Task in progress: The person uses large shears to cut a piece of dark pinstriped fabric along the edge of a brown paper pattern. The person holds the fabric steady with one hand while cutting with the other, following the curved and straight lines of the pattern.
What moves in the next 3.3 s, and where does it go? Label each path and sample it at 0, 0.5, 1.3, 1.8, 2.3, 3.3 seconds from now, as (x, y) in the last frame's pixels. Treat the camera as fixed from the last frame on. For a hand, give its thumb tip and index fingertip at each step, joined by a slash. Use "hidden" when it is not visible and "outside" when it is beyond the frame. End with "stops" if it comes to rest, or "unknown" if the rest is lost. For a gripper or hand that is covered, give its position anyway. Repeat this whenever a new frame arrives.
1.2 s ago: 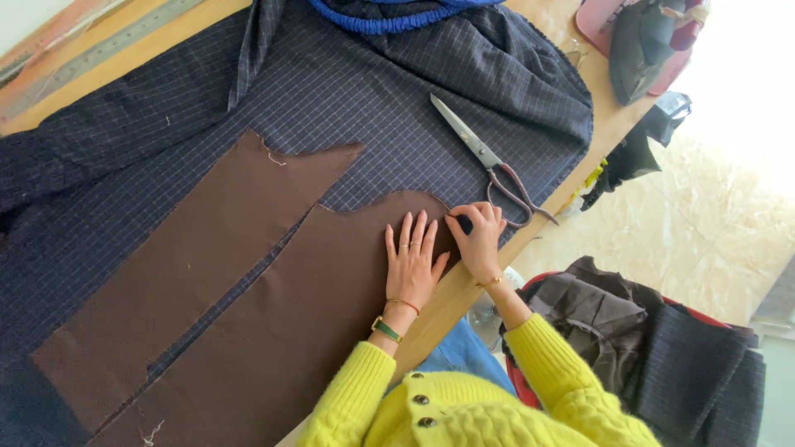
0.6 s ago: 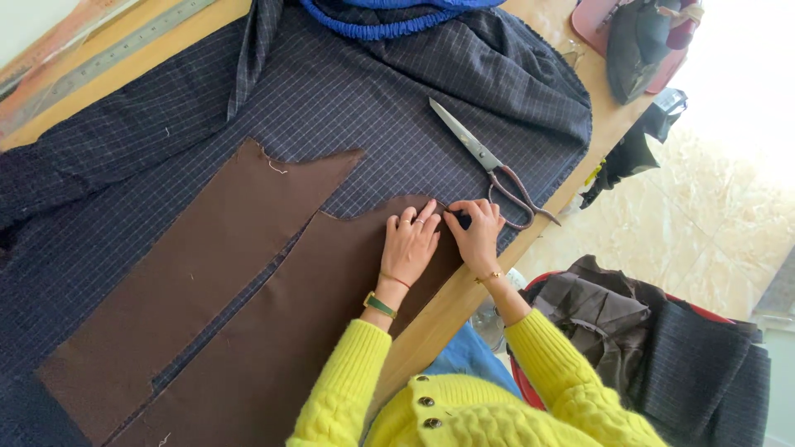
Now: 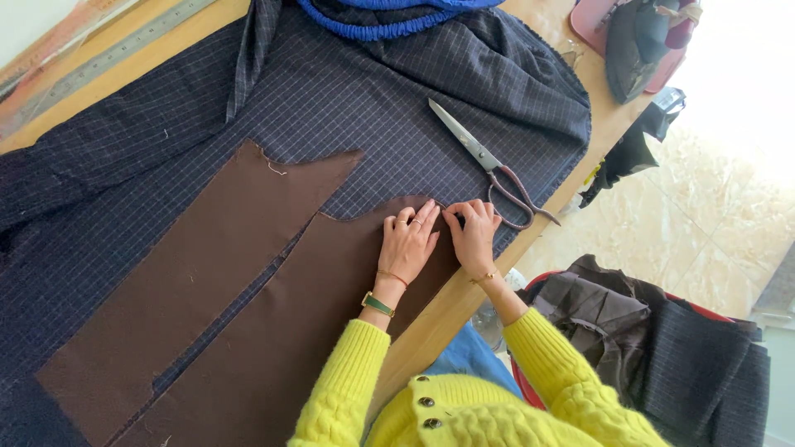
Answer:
wide brown pattern piece with curved top: (288, 333) (290, 330) (290, 331) (290, 332) (289, 337) (264, 411)
left hand: (437, 234)/(438, 209) (437, 234)/(437, 211) (437, 234)/(436, 213) (437, 233)/(436, 212) (440, 251)/(436, 220) outside
right hand: (443, 216)/(448, 215) (443, 215)/(451, 215) (442, 215)/(450, 212) (442, 218)/(448, 218) (451, 219)/(446, 214) (290, 371)/(279, 365)

